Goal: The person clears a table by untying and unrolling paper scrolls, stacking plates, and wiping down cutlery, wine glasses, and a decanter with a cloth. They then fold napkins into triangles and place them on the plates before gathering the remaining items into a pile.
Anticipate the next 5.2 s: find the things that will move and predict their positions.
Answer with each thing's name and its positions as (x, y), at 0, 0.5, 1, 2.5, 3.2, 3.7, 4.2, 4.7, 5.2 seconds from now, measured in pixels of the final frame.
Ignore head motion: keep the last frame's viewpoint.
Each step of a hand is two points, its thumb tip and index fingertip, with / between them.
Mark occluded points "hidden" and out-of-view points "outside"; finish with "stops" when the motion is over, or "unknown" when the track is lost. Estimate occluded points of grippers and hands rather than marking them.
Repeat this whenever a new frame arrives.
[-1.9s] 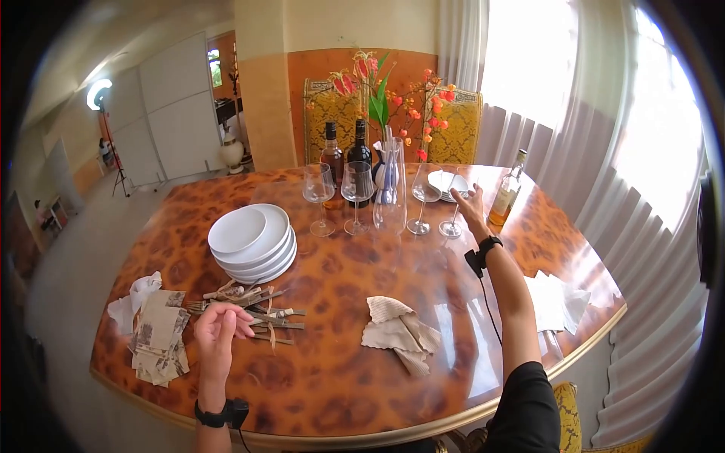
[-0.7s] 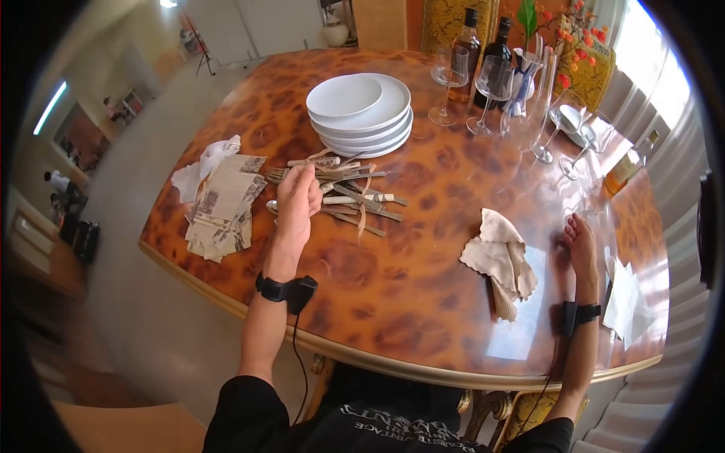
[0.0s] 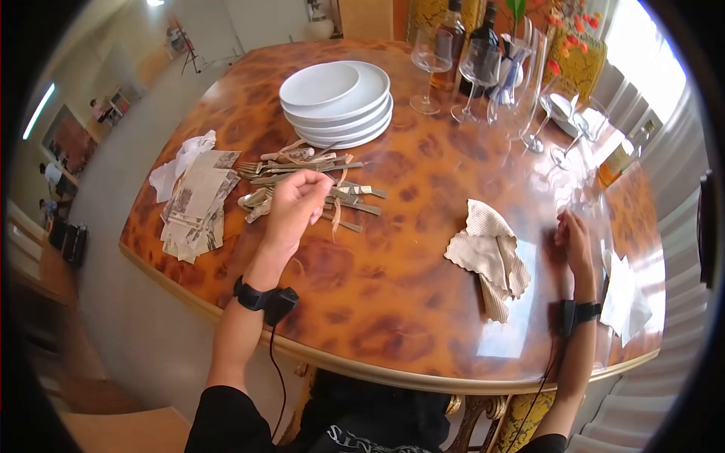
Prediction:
beige cloth with scalloped edges: (488, 258) (475, 252) (374, 254) (372, 270) (376, 269) (411, 283) stops
printed paper scroll: (263, 207) (263, 207) (263, 207) (263, 207) (263, 207) (263, 207) (288, 189) (354, 198) (413, 228)
tan ribbon: hidden (270, 201) (270, 201) (270, 201) (270, 201) (270, 201) (301, 194) (351, 183) (417, 237)
left hand: (327, 183)/(330, 185) (339, 192)/(345, 203) (359, 215)/(372, 206) (381, 228)/(381, 239) (374, 246)/(384, 235) (357, 252)/(364, 239) (287, 197)/(279, 189) (345, 171)/(354, 174) (406, 222)/(411, 223)
right hand: (568, 212)/(560, 219) (477, 260)/(481, 217) (402, 233)/(394, 225) (467, 246)/(465, 263) (471, 244)/(463, 259) (472, 245)/(462, 259) (468, 249)/(458, 262) (467, 250)/(459, 260) (442, 249)/(421, 263)

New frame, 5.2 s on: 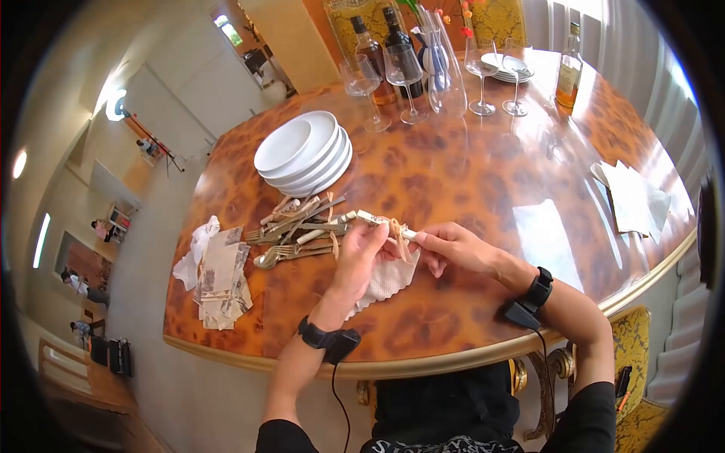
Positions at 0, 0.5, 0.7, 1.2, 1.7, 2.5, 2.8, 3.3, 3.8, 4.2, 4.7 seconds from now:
printed paper scroll: (386, 225) (402, 218) (402, 218) (400, 223) (405, 211) (396, 231) (392, 236) (391, 235) (388, 244) (426, 218) (436, 236)
tan ribbon: (395, 232) (407, 224) (408, 224) (406, 228) (409, 215) (366, 219) (361, 224) (230, 223) (260, 254) stops
left hand: (380, 224)/(386, 223) (400, 242)/(404, 253) (399, 240)/(403, 246) (403, 246)/(405, 249) (389, 248)/(392, 258) (385, 234)/(395, 233) (347, 217)/(361, 218) (183, 215)/(189, 202) (329, 257)/(312, 222) (438, 227)/(427, 225) (438, 233)/(440, 244)
right hand: (420, 233)/(411, 253) (426, 235)/(426, 252) (427, 232)/(425, 251) (426, 235)/(424, 252) (431, 225)/(422, 247) (427, 234)/(417, 255) (428, 234)/(424, 257) (427, 236)/(423, 256) (424, 240)/(421, 261) (432, 228)/(431, 228) (441, 218)/(437, 225)

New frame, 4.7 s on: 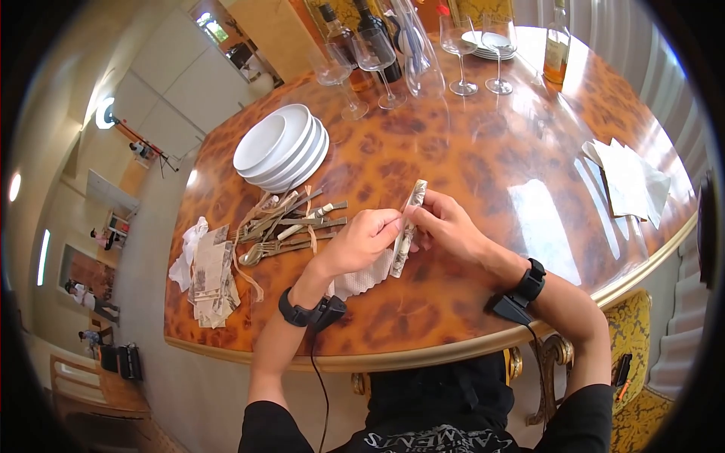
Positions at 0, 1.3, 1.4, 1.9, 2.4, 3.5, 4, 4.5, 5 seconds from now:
printed paper scroll: (408, 228) (340, 174) (238, 200) (226, 281) stops
printed paper scroll: (306, 221) (306, 221) (306, 221) (306, 221) (306, 221) (433, 157) (431, 165) (409, 160) (273, 123)
tan ribbon: (310, 221) (310, 221) (310, 221) (310, 221) (310, 221) (411, 162) (419, 179) (418, 173) (408, 174)
left hand: (407, 225)/(411, 237) (289, 184)/(296, 195) (234, 200)/(247, 201) (207, 273)/(210, 270) (295, 231)/(290, 227) (421, 181)/(422, 189) (419, 194)/(412, 185) (410, 175)/(419, 186) (275, 135)/(294, 131)
right hand: (410, 209)/(408, 216) (435, 185)/(429, 185) (434, 187)/(427, 186) (427, 197)/(422, 199) (429, 202)/(422, 203) (431, 176)/(435, 170) (436, 181)/(440, 176) (436, 195)/(439, 190) (440, 195)/(445, 199)

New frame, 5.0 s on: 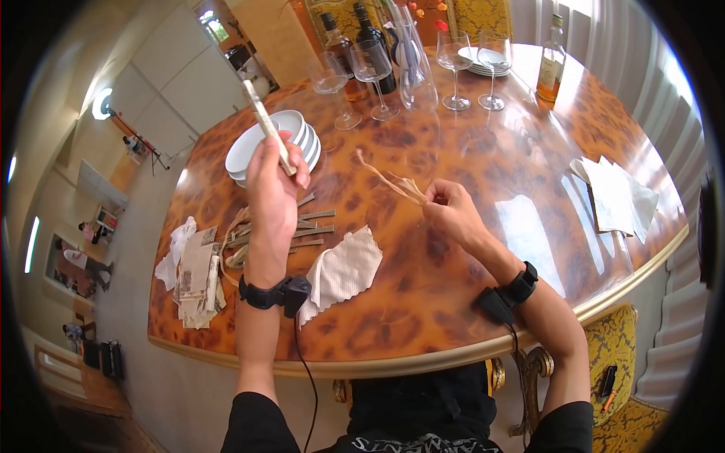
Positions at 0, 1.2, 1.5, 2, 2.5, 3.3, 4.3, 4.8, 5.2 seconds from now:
printed paper scroll: (270, 128) (385, 201) (360, 195) (338, 183) (184, 277) (224, 293) stops
printed paper scroll: (249, 214) (249, 214) (249, 214) (249, 214) (249, 214) (249, 214) (240, 218) (241, 199) (373, 203)
tan ribbon: (397, 185) (418, 240) (418, 240) (418, 240) (390, 210) (382, 201) hidden hidden hidden
tan ribbon: (252, 209) (252, 209) (252, 209) (252, 209) (252, 209) (252, 209) (247, 213) (257, 197) (377, 203)
left hand: (271, 139)/(289, 137) (366, 194)/(361, 182) (310, 168)/(305, 160) (306, 165)/(308, 161) (175, 265)/(179, 263) (289, 274)/(283, 260) (227, 235)/(220, 218) (235, 205)/(230, 202) (346, 223)/(340, 214)
right hand: (427, 207)/(431, 211) (407, 221)/(411, 225) (408, 219)/(413, 225) (416, 188)/(412, 196) (408, 214)/(413, 218) (405, 215)/(410, 213) (407, 234)/(410, 244) (414, 238)/(418, 247) (395, 222)/(385, 209)

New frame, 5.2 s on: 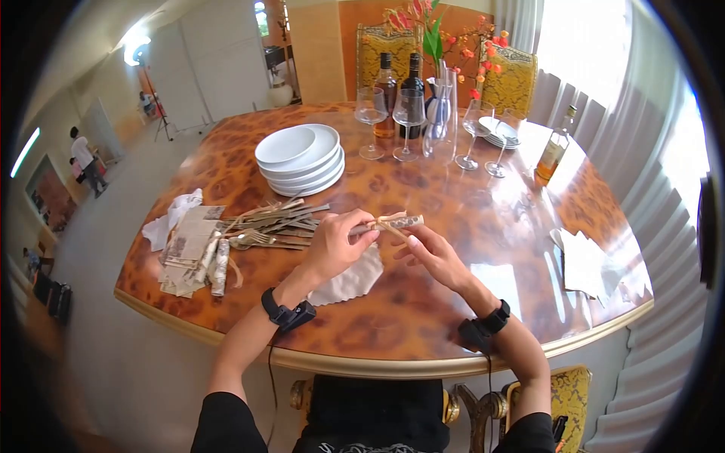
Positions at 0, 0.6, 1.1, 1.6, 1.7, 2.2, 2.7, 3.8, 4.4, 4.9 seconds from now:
printed paper scroll: (387, 224) (405, 228) (425, 231) (426, 235) (427, 231) (409, 194) (372, 116) (379, 115) (278, 146) (436, 226)
tan ribbon: (390, 225) (400, 228) (422, 232) (420, 235) (421, 231) (415, 179) (374, 110) (403, 148) (502, 225) (393, 300)
left hand: (372, 230)/(369, 222) (389, 245)/(397, 236) (426, 230)/(431, 221) (422, 229)/(425, 223) (422, 228)/(424, 222) (388, 186)/(384, 192) (354, 140)/(358, 134) (376, 131)/(375, 112) (270, 143)/(291, 157) (424, 237)/(428, 239)
right hand: (411, 239)/(402, 229) (429, 232)/(427, 251) (447, 227)/(446, 221) (444, 229)/(445, 221) (447, 223)/(446, 220) (454, 141)/(450, 145) (363, 138)/(369, 133) (435, 160)/(439, 164) (520, 174)/(512, 182) (434, 233)/(434, 228)

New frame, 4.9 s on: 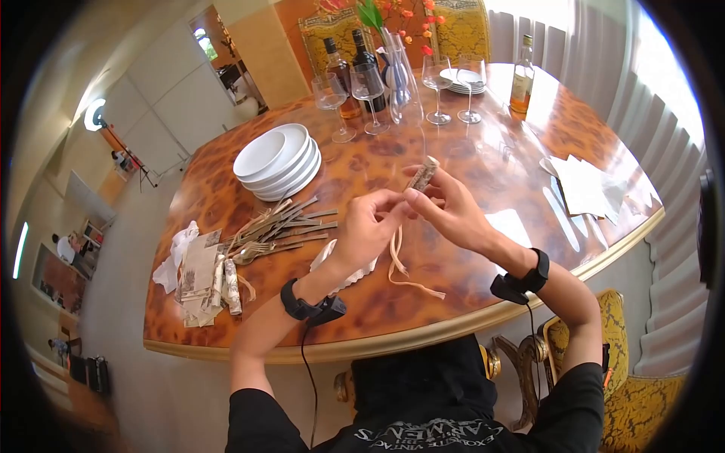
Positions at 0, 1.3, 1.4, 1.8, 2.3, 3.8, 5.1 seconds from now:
printed paper scroll: (418, 186) (420, 194) (416, 191) (417, 183) (403, 180) (204, 240) (192, 252)
tan ribbon: (399, 270) (399, 270) (399, 270) (399, 270) (399, 270) (399, 270) (268, 276)
left hand: (404, 198)/(411, 200) (417, 197)/(423, 195) (406, 194)/(413, 191) (404, 203)/(397, 204) (393, 183)/(380, 165) (210, 243)/(201, 230) (242, 260)/(243, 288)
right hand: (412, 191)/(412, 187) (419, 201)/(407, 183) (419, 203)/(410, 181) (415, 199)/(420, 163) (412, 183)/(422, 176) (431, 196)/(424, 197) (432, 242)/(429, 247)

